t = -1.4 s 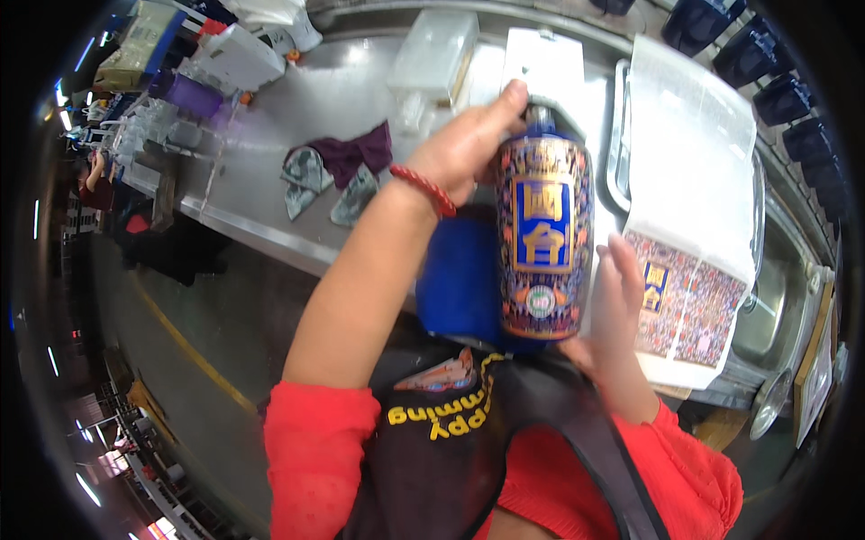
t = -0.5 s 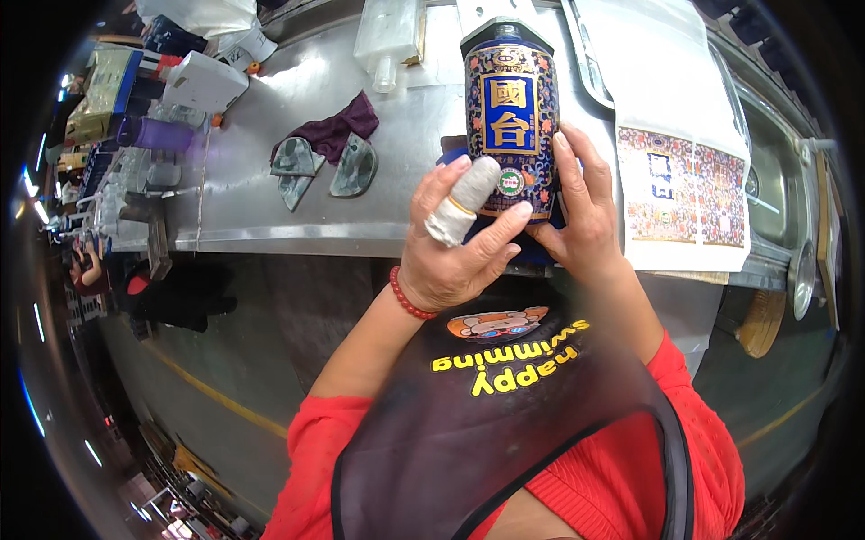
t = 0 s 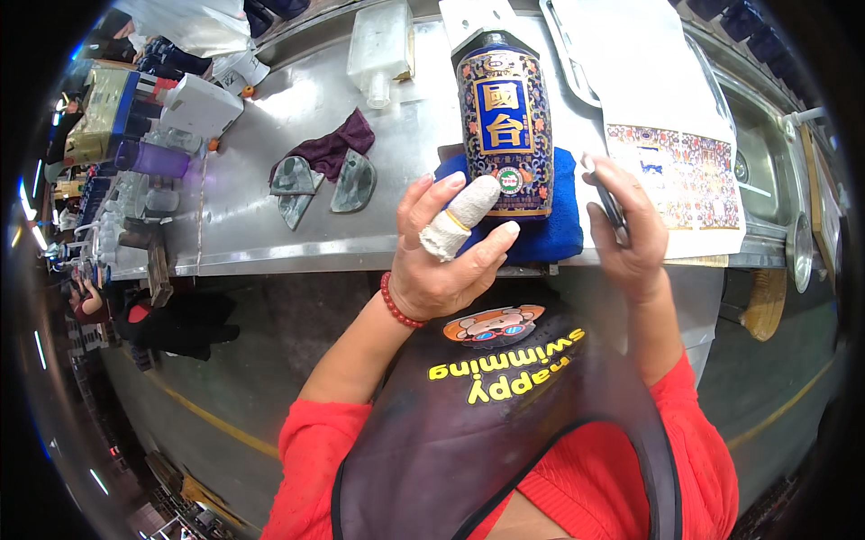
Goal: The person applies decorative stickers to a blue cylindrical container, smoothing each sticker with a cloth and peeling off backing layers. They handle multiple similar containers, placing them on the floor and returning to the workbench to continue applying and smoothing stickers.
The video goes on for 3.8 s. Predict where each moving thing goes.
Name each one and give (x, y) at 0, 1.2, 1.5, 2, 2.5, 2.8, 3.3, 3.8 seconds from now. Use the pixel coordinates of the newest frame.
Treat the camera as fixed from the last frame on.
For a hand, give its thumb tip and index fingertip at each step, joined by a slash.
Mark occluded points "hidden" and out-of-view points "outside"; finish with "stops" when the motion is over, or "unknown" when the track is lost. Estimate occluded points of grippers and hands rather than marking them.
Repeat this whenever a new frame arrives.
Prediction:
black scraper card: (608, 205) (604, 212) (606, 205) (563, 199) (563, 205) stops
left hand: (491, 245)/(512, 219) (496, 237)/(519, 222) (489, 236)/(512, 227) (516, 233)/(485, 145) (515, 235)/(476, 150) (514, 237)/(472, 153) (516, 237)/(467, 150) (501, 219)/(457, 138)
right hand: (579, 204)/(594, 162) (583, 213)/(592, 195) (589, 205)/(589, 181) (520, 213)/(551, 141) (522, 218)/(545, 145) (526, 218)/(545, 144) (528, 221)/(543, 143) (535, 234)/(547, 147)

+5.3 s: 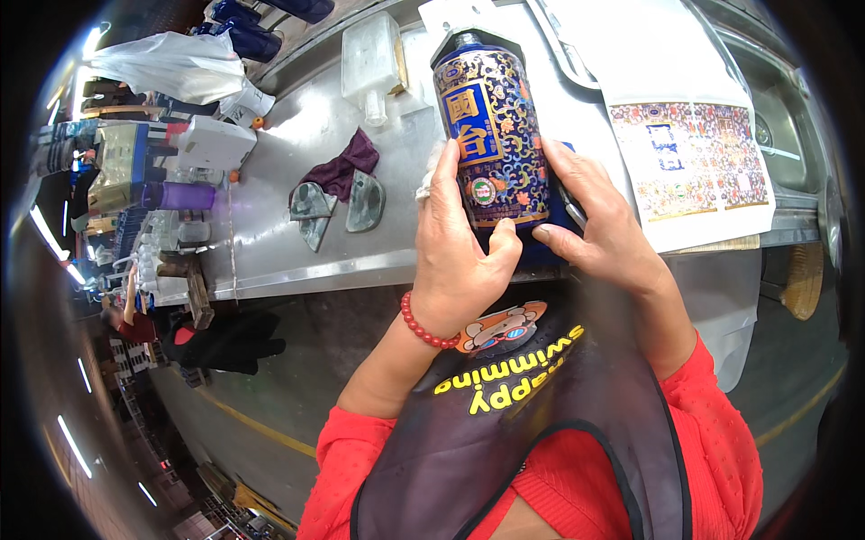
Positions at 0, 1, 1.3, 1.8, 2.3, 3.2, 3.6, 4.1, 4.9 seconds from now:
black scraper card: (572, 209) (600, 197) (599, 200) (585, 225) (585, 222) (586, 221) (583, 218) (581, 215) hidden
left hand: (504, 222)/(449, 140) (485, 228)/(507, 208) (481, 230)/(497, 204) (492, 219)/(474, 194) (487, 218)/(470, 191) (483, 222)/(485, 207) (488, 227)/(495, 208) (472, 201)/(466, 184) (490, 217)/(463, 201)
right hand: (547, 232)/(546, 136) (580, 213)/(579, 149) (578, 216)/(572, 153) (555, 225)/(554, 162) (560, 222)/(553, 160) (563, 220)/(556, 158) unknown

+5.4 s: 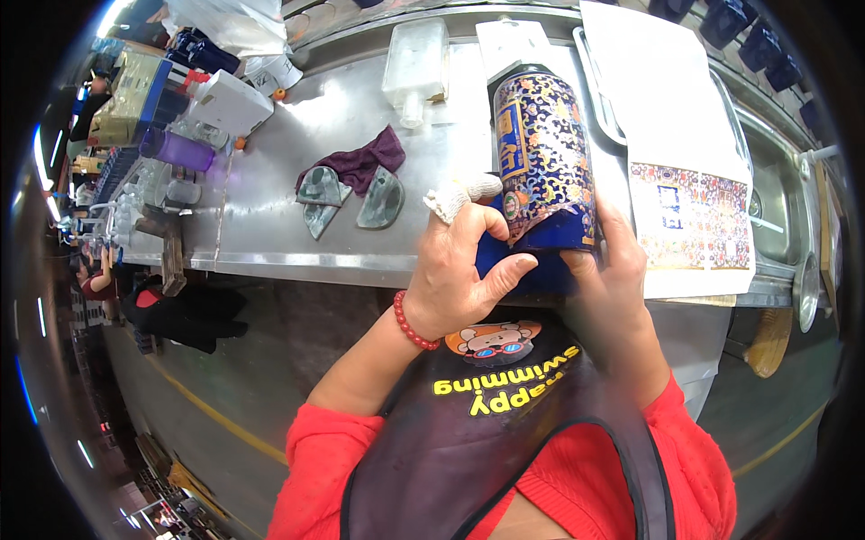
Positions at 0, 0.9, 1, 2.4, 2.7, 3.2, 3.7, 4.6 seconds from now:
patterned decal sticker: (543, 151) (553, 149) (557, 148) (536, 148) (540, 156) (537, 151) (530, 154) (545, 125)
left hand: (538, 259)/(502, 229) (524, 232)/(510, 213) (523, 238)/(510, 219) (531, 227)/(543, 198) (515, 198)/(516, 177) (518, 197)/(513, 182) (517, 203)/(482, 177) (542, 134)/(524, 138)
right hand: (555, 247)/(588, 189) (581, 241)/(600, 189) (583, 240)/(600, 189) (550, 256)/(578, 191) (546, 258)/(577, 194) (545, 259)/(577, 192) (546, 255)/(580, 189) (557, 254)/(581, 191)

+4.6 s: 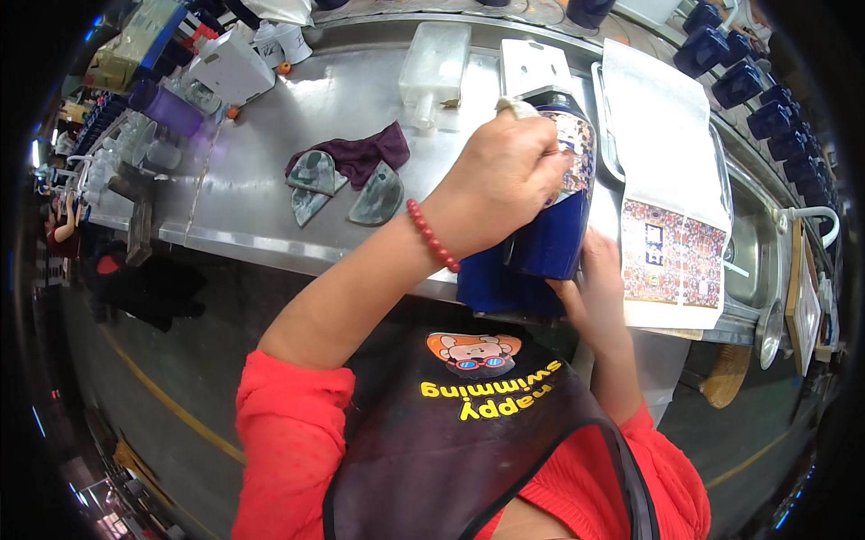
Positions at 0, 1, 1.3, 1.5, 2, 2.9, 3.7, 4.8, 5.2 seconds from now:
blue bottle: (554, 196) (548, 184) (553, 190) (552, 190) (553, 192) (552, 191) (524, 177) (540, 194) (539, 196)
patterned decal sticker: (570, 155) (548, 170) (551, 172) (556, 168) (559, 158) (603, 152) (569, 189) (502, 183) (522, 185)
left hand: (567, 164)/(547, 163) (533, 275)/(512, 227) (532, 276)/(513, 200) (533, 274)/(518, 200) (534, 278)/(517, 200) (534, 284)/(520, 200) (518, 272)/(503, 205) (517, 119)/(507, 132) (544, 139)/(537, 128)
right hand: (547, 276)/(580, 219) (572, 230)/(589, 214) (573, 226)/(589, 219) (585, 210)/(599, 211) (586, 189)/(609, 183) (627, 132)/(638, 141) (546, 259)/(551, 237) (565, 207)/(580, 142) (559, 210)/(578, 152)

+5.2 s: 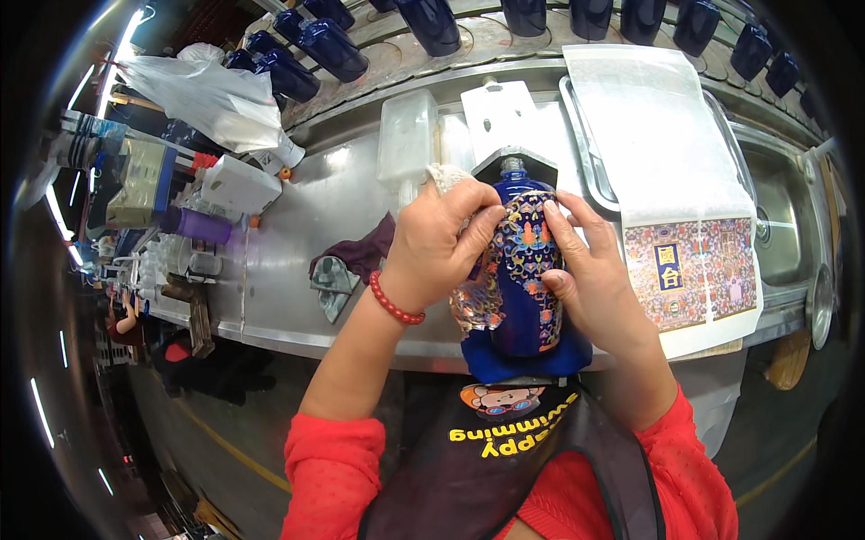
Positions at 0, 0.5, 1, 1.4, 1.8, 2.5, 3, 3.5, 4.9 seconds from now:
patterned decal sticker: (489, 270) (516, 249) (515, 269) (502, 296) (495, 315) (459, 372) (640, 367) (669, 276) (588, 285)
left hand: (501, 216)/(492, 205) (495, 249)/(499, 235) (483, 289)/(496, 277) (475, 323)/(484, 317) (467, 345)/(475, 343) (421, 403)/(407, 384) (595, 420)/(613, 383) (499, 332)/(497, 290) (521, 352)/(504, 309)
right hand: (543, 274)/(546, 211) (553, 265)/(550, 200) (549, 264)/(552, 203) (547, 264)/(549, 203) (548, 264)/(550, 203) (544, 326)/(547, 256) (634, 364)/(636, 350) (666, 289)/(674, 245) (570, 308)/(577, 300)

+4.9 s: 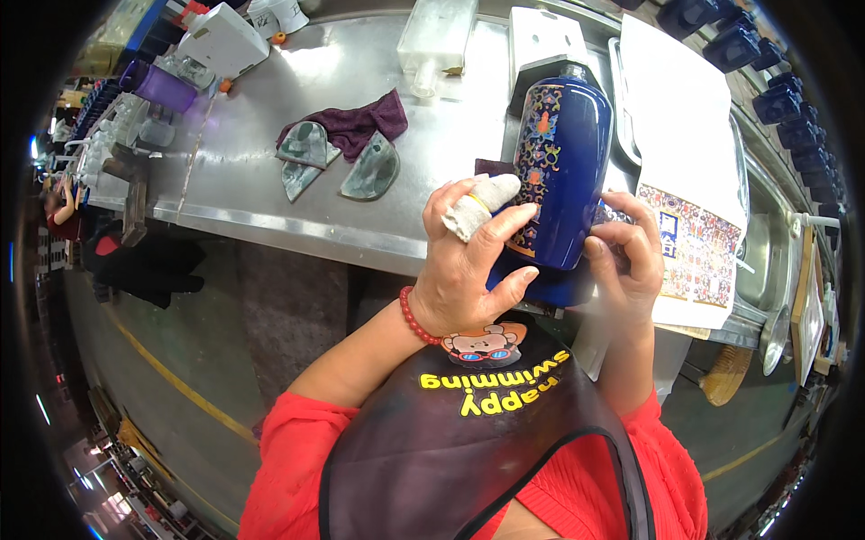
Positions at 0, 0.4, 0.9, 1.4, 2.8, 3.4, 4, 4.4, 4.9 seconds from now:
patterned decal sticker: (611, 219) (613, 219) (611, 224) (609, 252) (597, 260) (595, 260) (594, 262) (593, 264) (590, 267)
left hand: (528, 269)/(531, 212) (521, 276)/(523, 213) (518, 293)/(524, 244) (526, 255)/(522, 189) (535, 255)/(533, 180) (535, 254)/(534, 180) (536, 255)/(535, 179) (524, 273)/(550, 251) (523, 271)/(541, 260)
right hand: (586, 237)/(597, 230) (586, 237)/(595, 232) (586, 240)/(597, 233) (599, 258)/(599, 248) (568, 260)/(586, 250) (569, 263)/(588, 253) (569, 260)/(584, 248) stops

